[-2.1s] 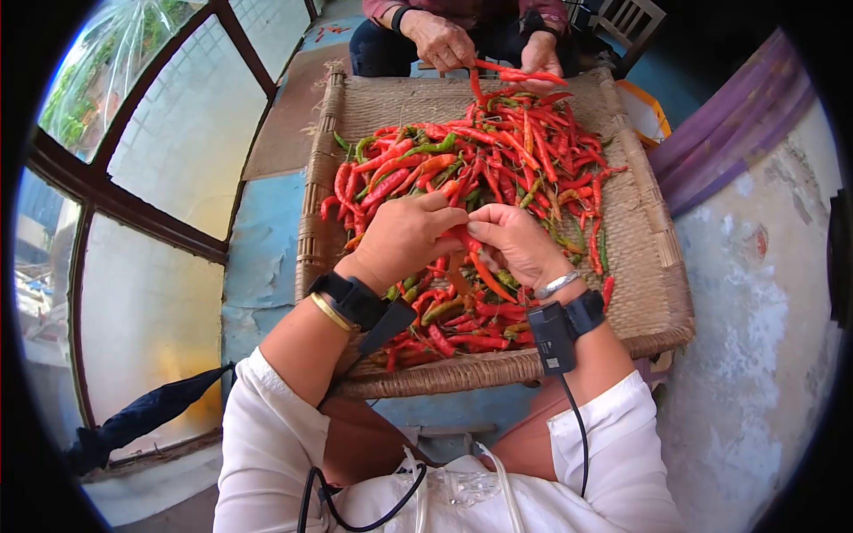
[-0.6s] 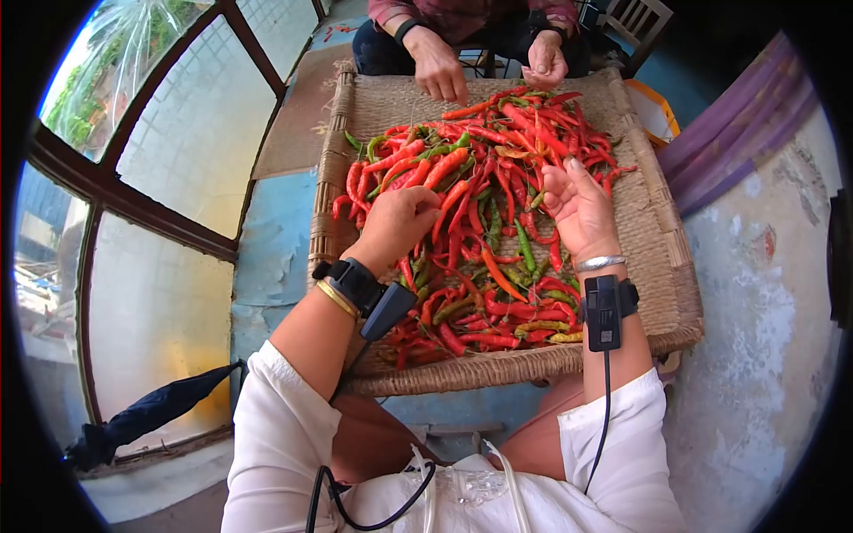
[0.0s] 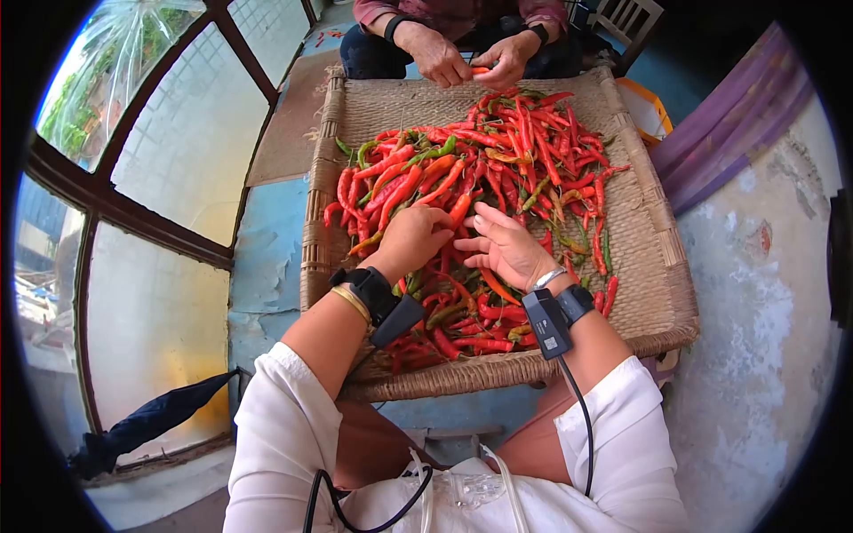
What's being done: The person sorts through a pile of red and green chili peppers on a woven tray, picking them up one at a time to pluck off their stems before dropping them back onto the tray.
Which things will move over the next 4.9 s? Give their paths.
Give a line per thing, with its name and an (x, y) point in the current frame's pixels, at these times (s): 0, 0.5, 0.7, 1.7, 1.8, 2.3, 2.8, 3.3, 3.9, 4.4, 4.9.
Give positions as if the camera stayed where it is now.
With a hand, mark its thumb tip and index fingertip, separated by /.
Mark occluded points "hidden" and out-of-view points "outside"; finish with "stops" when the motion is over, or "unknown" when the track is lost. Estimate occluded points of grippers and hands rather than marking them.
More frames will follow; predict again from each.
orange-red chili pepper: (457, 212) (465, 231) (473, 228) hidden hidden hidden hidden hidden hidden hidden hidden
slender orange-red chili pepper: hidden hidden hidden hidden (418, 241) (427, 206) (526, 150) hidden hidden hidden hidden
left hand: (450, 235)/(447, 226) (464, 241)/(463, 229) (469, 240)/(463, 231) (390, 240)/(389, 237) (402, 244)/(399, 236) (441, 209)/(441, 206) (425, 207)/(420, 197) (435, 227)/(435, 197) (472, 251)/(474, 226) (472, 259)/(467, 261) (459, 223)/(476, 211)
right hand: (478, 217)/(478, 209) (465, 231)/(459, 242) (478, 213)/(476, 220) (480, 215)/(471, 212) (478, 218)/(469, 212) (458, 232)/(449, 226) (568, 169)/(564, 159) (494, 207)/(484, 204) (482, 214)/(479, 230) (481, 221)/(480, 221) (477, 222)/(464, 190)

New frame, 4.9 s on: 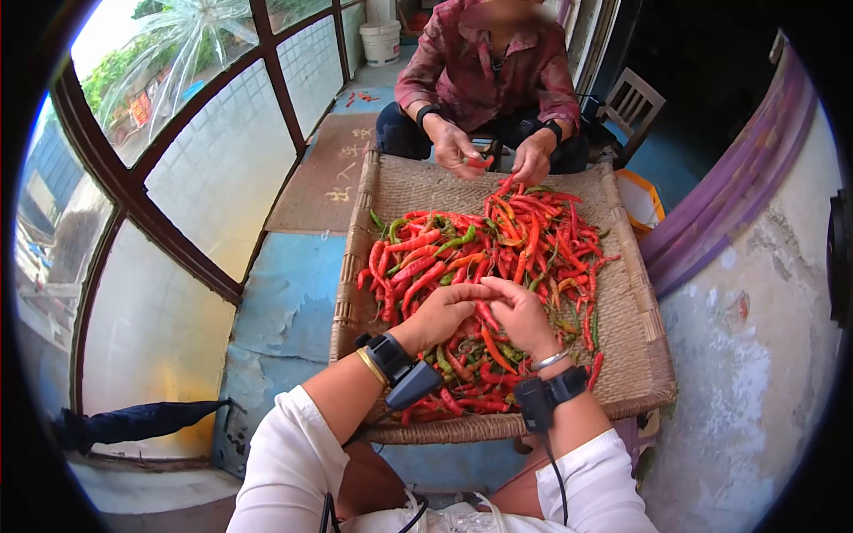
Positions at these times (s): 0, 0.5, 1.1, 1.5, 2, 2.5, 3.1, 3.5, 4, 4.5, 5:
red chili pepper: (486, 313) (497, 295) hidden hidden hidden hidden hidden hidden hidden hidden hidden
red chili pepper: hidden hidden hidden (434, 269) (479, 290) (488, 301) hidden hidden hidden hidden hidden
short olive-green chili pepper: hidden hidden hidden hidden hidden hidden hidden hidden hidden (473, 294) (492, 292)
left hand: (477, 301)/(491, 293) (475, 316)/(479, 312) (435, 277)/(433, 249) (431, 282)/(424, 258) (480, 305)/(475, 298) (483, 313)/(475, 306) (455, 299)/(453, 287) (452, 310)/(443, 289) (457, 301)/(447, 281) (469, 305)/(465, 297) (478, 290)/(478, 273)
right hand: (491, 301)/(483, 275) (500, 284)/(495, 287) (527, 273)/(518, 269) (503, 288)/(494, 284) (494, 288)/(484, 299) (498, 284)/(490, 289) (555, 266)/(541, 271) (501, 289)/(492, 287) (485, 301)/(478, 302) (485, 304)/(481, 282) (485, 299)/(485, 293)

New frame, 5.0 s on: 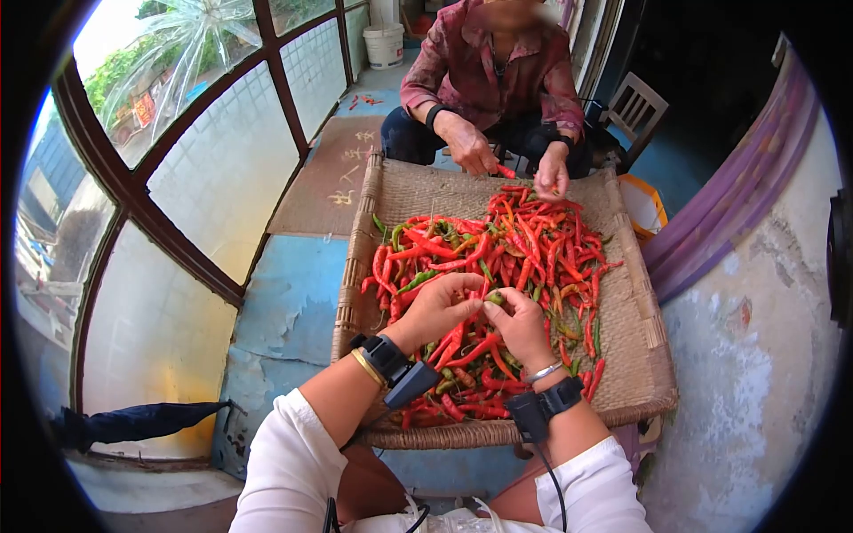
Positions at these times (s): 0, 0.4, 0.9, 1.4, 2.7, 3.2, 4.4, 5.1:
long red chili pepper: hidden hidden hidden hidden (499, 293) (497, 315) hidden hidden
long red chili pepper: hidden hidden hidden hidden (477, 295) (477, 313) (505, 295) hidden
left hand: (480, 297)/(480, 279) (481, 320)/(481, 314) (442, 289)/(438, 259) (437, 291)/(435, 278) (474, 316)/(461, 315) (481, 341)/(474, 332) (486, 324)/(477, 333) (433, 300)/(440, 274)
right hand: (487, 306)/(487, 299) (500, 295)/(497, 299) (531, 280)/(523, 275) (489, 307)/(483, 302) (493, 302)/(491, 309) (503, 294)/(501, 301) (502, 290)/(496, 297) (495, 300)/(487, 297)

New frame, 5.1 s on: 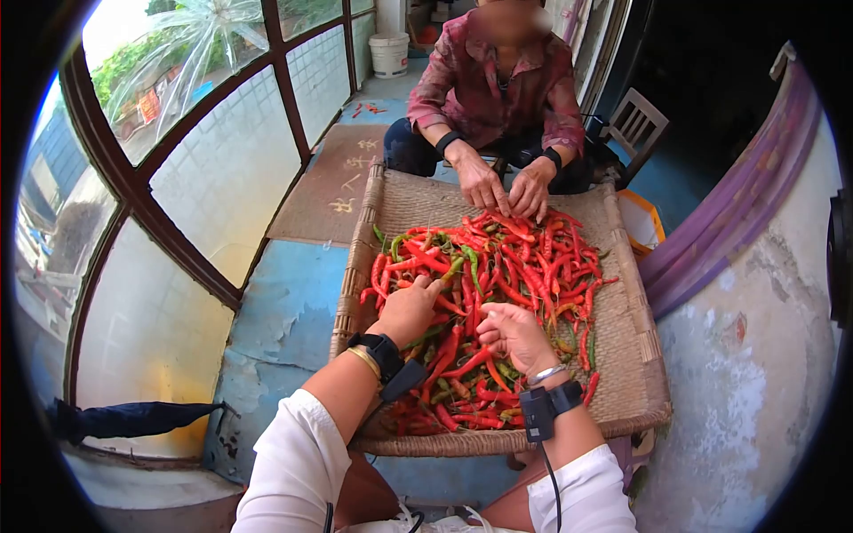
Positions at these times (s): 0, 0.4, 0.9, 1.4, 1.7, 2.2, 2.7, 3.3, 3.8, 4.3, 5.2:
slender orange-red chili pepper: hidden (468, 316) (474, 311) (488, 321) (545, 259) hidden hidden hidden hidden hidden hidden
left hand: (430, 311)/(438, 286) (455, 313)/(459, 301) (471, 331)/(475, 300) (465, 340)/(462, 328) (464, 324)/(462, 320) (470, 317)/(473, 298) (484, 343)/(481, 339) (458, 343)/(451, 330) (459, 344)/(446, 332) (477, 338)/(469, 331) (465, 341)/(462, 336)
right hand: (492, 312)/(483, 309) (480, 322)/(475, 318) (475, 324)/(468, 312) (509, 311)/(500, 308) (552, 287)/(550, 277) (477, 333)/(474, 311) (485, 321)/(486, 317) (512, 300)/(506, 295) (488, 317)/(483, 313) (490, 313)/(487, 320) (538, 286)/(531, 294)

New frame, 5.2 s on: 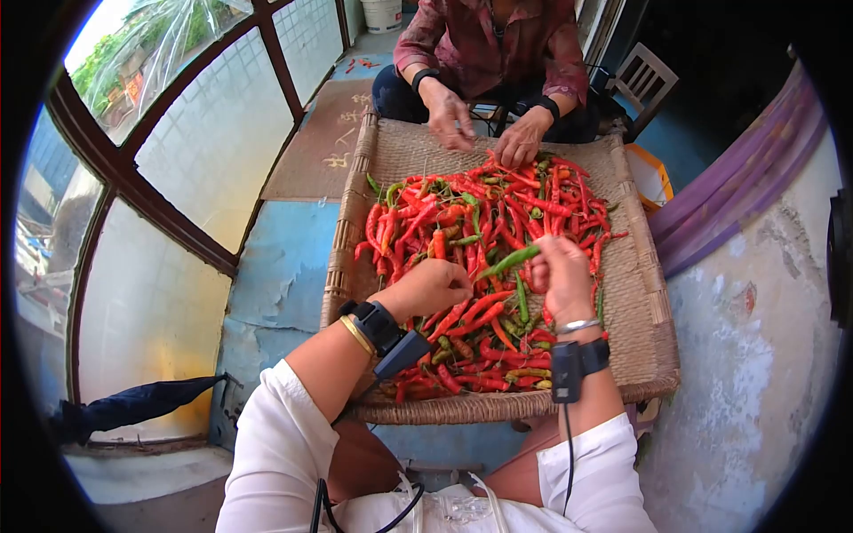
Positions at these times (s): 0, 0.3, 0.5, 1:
long green chili pepper: (510, 261) (549, 208) stops
short orange chili pepper: (439, 245) (440, 249) (441, 255) (505, 288)
left hand: (467, 296)/(463, 291) (446, 261)/(442, 243) (442, 267)/(441, 245) (471, 296)/(473, 292)
right hand: (546, 237)/(538, 245) (539, 242)/(527, 241) (520, 250)/(508, 248) (497, 288)/(494, 277)

